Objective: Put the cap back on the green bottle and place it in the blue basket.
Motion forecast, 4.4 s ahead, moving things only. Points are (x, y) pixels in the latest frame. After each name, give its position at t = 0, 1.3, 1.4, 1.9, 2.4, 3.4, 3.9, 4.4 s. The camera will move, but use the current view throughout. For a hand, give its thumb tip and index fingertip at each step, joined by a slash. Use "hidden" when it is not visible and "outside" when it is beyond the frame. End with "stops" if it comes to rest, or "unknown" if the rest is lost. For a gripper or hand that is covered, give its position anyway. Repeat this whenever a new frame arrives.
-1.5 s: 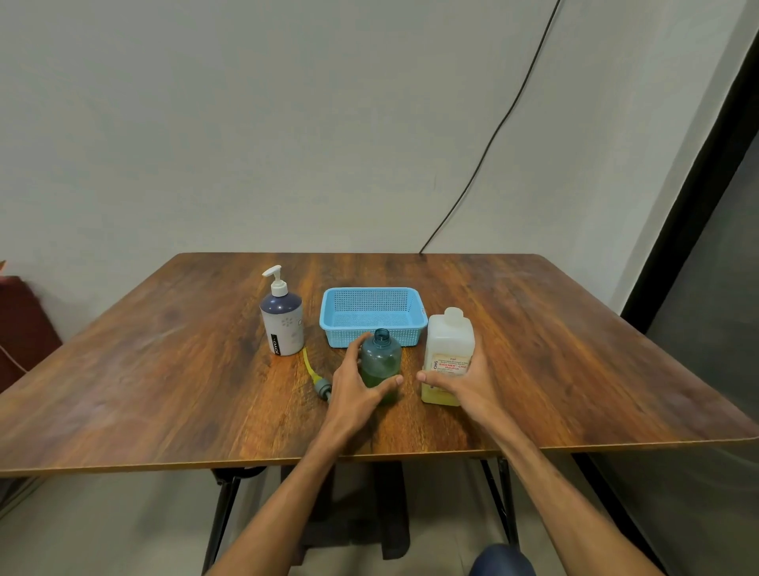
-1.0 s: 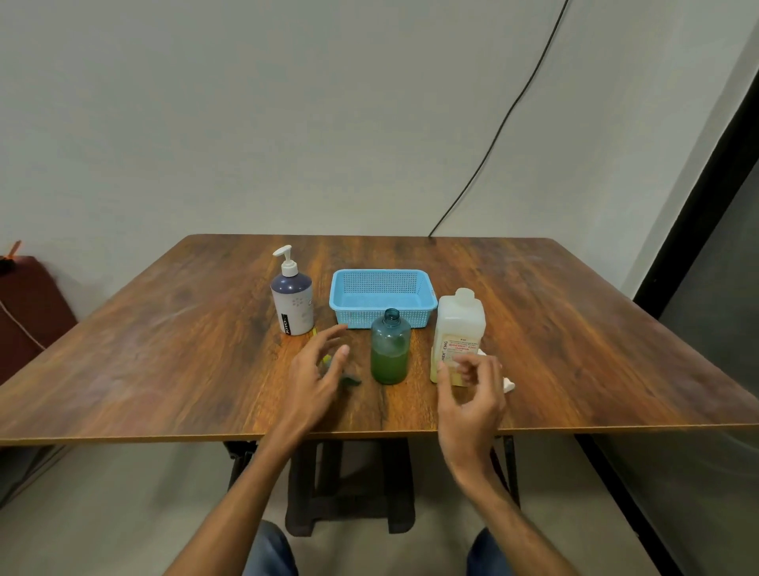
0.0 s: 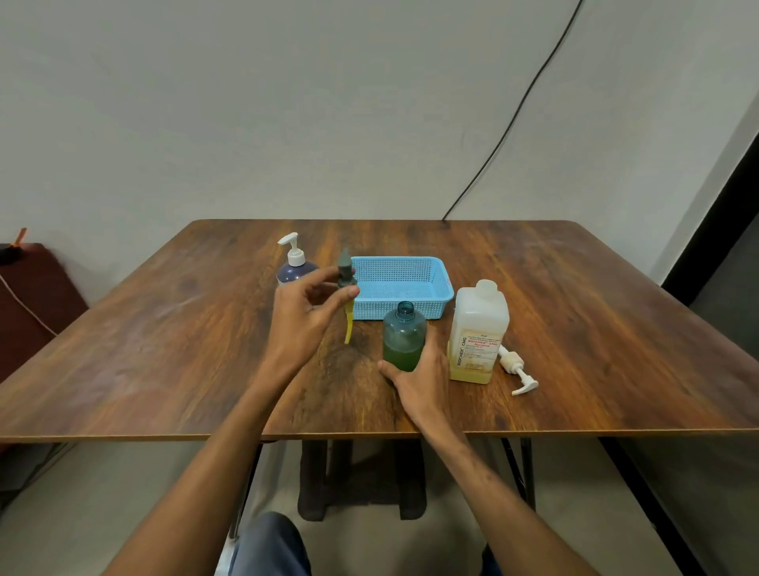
dark green pump cap: (346, 280) (406, 290) (407, 289) (409, 291) stops
left hand: (351, 288)/(348, 267) (416, 305)/(404, 287) (412, 305)/(405, 286) (417, 304)/(400, 289) (414, 308)/(399, 284) (418, 310)/(400, 290) stops

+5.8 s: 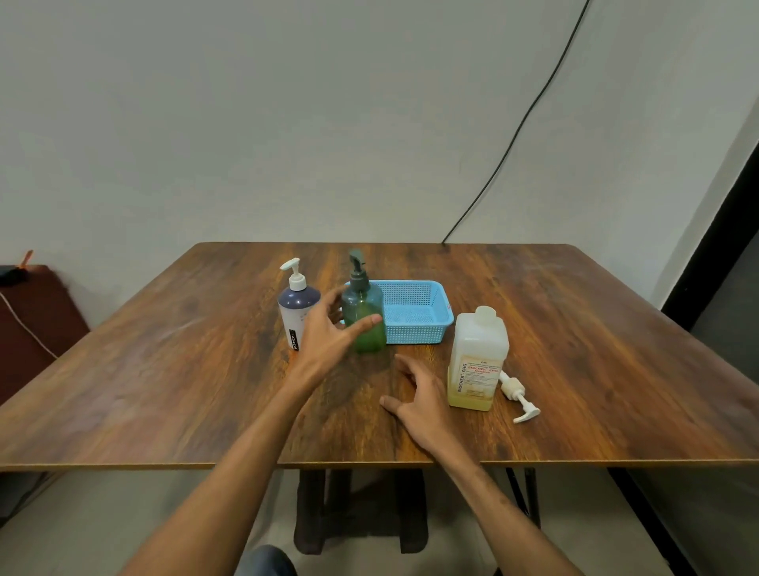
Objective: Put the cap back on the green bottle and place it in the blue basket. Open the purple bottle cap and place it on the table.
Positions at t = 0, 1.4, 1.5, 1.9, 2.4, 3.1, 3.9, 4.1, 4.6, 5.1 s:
green translucent bottle: (363, 316) (367, 299) stops
purple bottle with pale label: (296, 317) (296, 317) (296, 317) (296, 317) (304, 318) (343, 345) (371, 362) stops
white pump cap with tube: (296, 279) (296, 279) (296, 279) (296, 279) (296, 279) (336, 300) (366, 320) stops
left hand: (381, 318)/(359, 288) (376, 308)/(360, 276) (378, 307)/(356, 271) (360, 303)/(348, 276) (323, 315)/(277, 289) (361, 347)/(332, 305) (370, 330)/(370, 306) stops
right hand: (378, 397)/(395, 354) (381, 394)/(388, 361) (381, 393)/(388, 362) (381, 393)/(388, 366) (384, 392)/(390, 366) (377, 397)/(392, 356) (357, 390)/(380, 337) stops

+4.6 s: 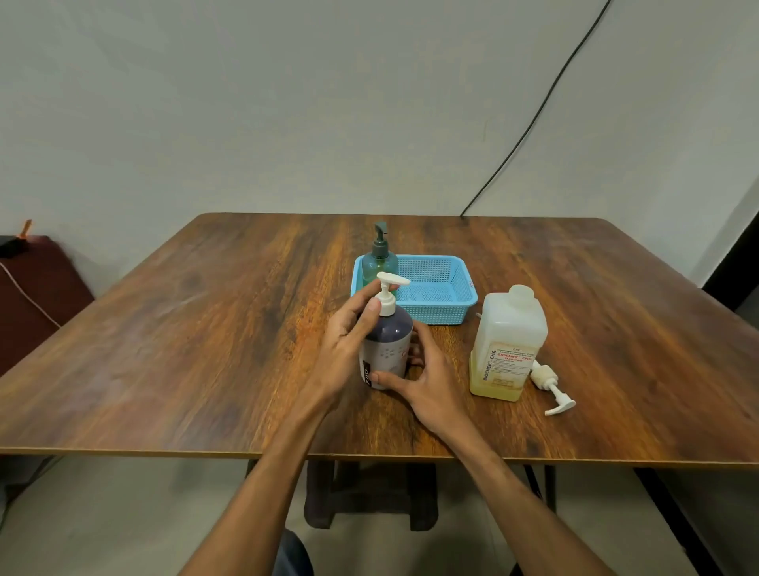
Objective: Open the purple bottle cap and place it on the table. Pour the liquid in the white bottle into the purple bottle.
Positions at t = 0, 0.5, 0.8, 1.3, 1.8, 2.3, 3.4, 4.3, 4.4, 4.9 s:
purple bottle with pale label: (387, 347) (387, 346) (387, 345) (387, 344) (385, 343) (387, 342) (387, 337) (410, 325) stops
white pump cap with tube: (385, 300) (385, 300) (386, 298) (379, 269) (284, 204) (296, 351) (298, 360) stops
white rectangular refill bottle: (508, 344) (508, 344) (508, 344) (508, 344) (508, 344) (508, 344) (508, 344) (499, 327) (493, 320) (468, 297)
left hand: (379, 306)/(388, 285) (384, 311)/(386, 282) (402, 309)/(389, 279) (395, 279)/(379, 260) (304, 214)/(275, 199) (312, 351)/(305, 344) (421, 367)/(362, 303) (439, 340)/(389, 294) (433, 337)/(382, 292) (425, 336)/(377, 295)
right hand: (369, 372)/(400, 315) (371, 374)/(399, 318) (373, 375)/(401, 316) (371, 374)/(402, 318) (371, 375)/(400, 320) (371, 374)/(403, 317) (445, 370)/(463, 346) (469, 351)/(508, 289) (462, 350)/(501, 279) (465, 335)/(474, 256)

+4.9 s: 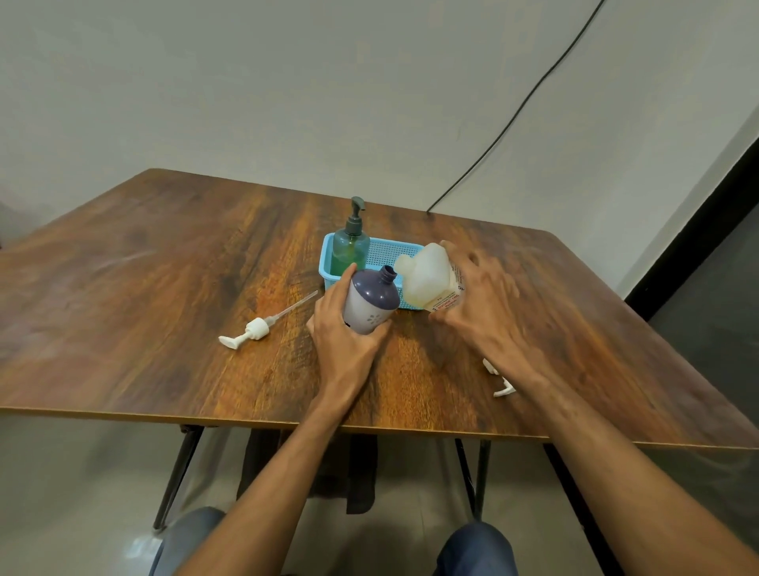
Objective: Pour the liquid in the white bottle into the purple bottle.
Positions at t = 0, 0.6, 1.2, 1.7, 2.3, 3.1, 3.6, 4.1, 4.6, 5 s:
white rectangular refill bottle: (436, 280) (441, 276) (442, 273) (443, 271) (444, 270) stops
right hand: (430, 316)/(446, 242) (438, 305)/(450, 233) (439, 303)/(450, 231) (441, 301)/(449, 228) (445, 299)/(448, 227) (449, 298)/(446, 226) (451, 296)/(445, 223) stops

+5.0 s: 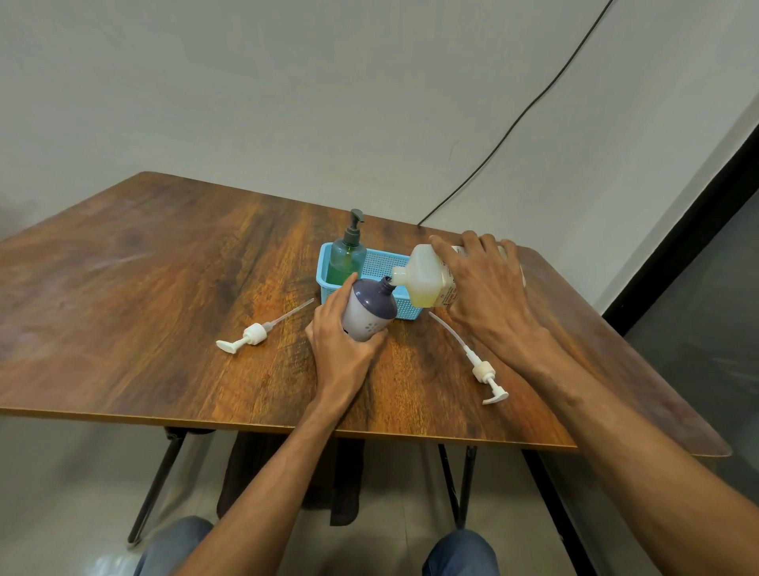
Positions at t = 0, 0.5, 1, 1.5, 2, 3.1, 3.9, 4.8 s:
white rectangular refill bottle: (438, 277) (438, 275) (438, 275) (438, 274) (437, 272) (438, 269) (436, 267) (432, 262)
right hand: (447, 304)/(438, 236) (446, 304)/(437, 237) (443, 301)/(435, 234) (444, 302)/(436, 234) (443, 300)/(433, 232) (444, 298)/(432, 230) (445, 299)/(432, 231) (445, 290)/(425, 226)

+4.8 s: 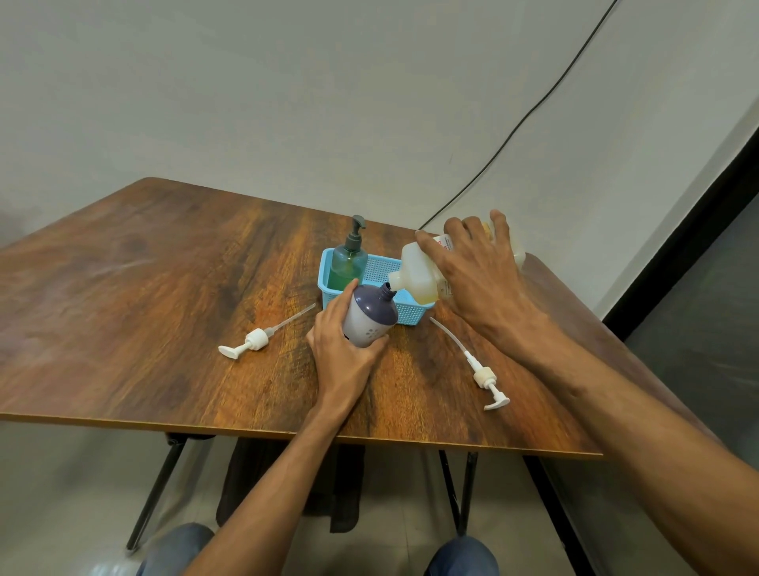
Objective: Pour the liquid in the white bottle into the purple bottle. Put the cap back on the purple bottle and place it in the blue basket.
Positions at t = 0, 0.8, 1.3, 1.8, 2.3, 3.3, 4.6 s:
white rectangular refill bottle: (435, 268) (435, 267) (436, 267) (436, 266) (435, 268) (442, 326) (445, 327)
left hand: (392, 331)/(353, 284) (393, 331)/(355, 283) (393, 331)/(354, 282) (393, 333)/(354, 283) (393, 330)/(353, 282) (397, 333)/(352, 287) (284, 344)/(255, 306)
right hand: (448, 295)/(428, 232) (453, 294)/(433, 234) (452, 291)/(431, 232) (456, 292)/(431, 232) (451, 294)/(430, 231) (409, 335)/(452, 302) (348, 366)/(393, 329)

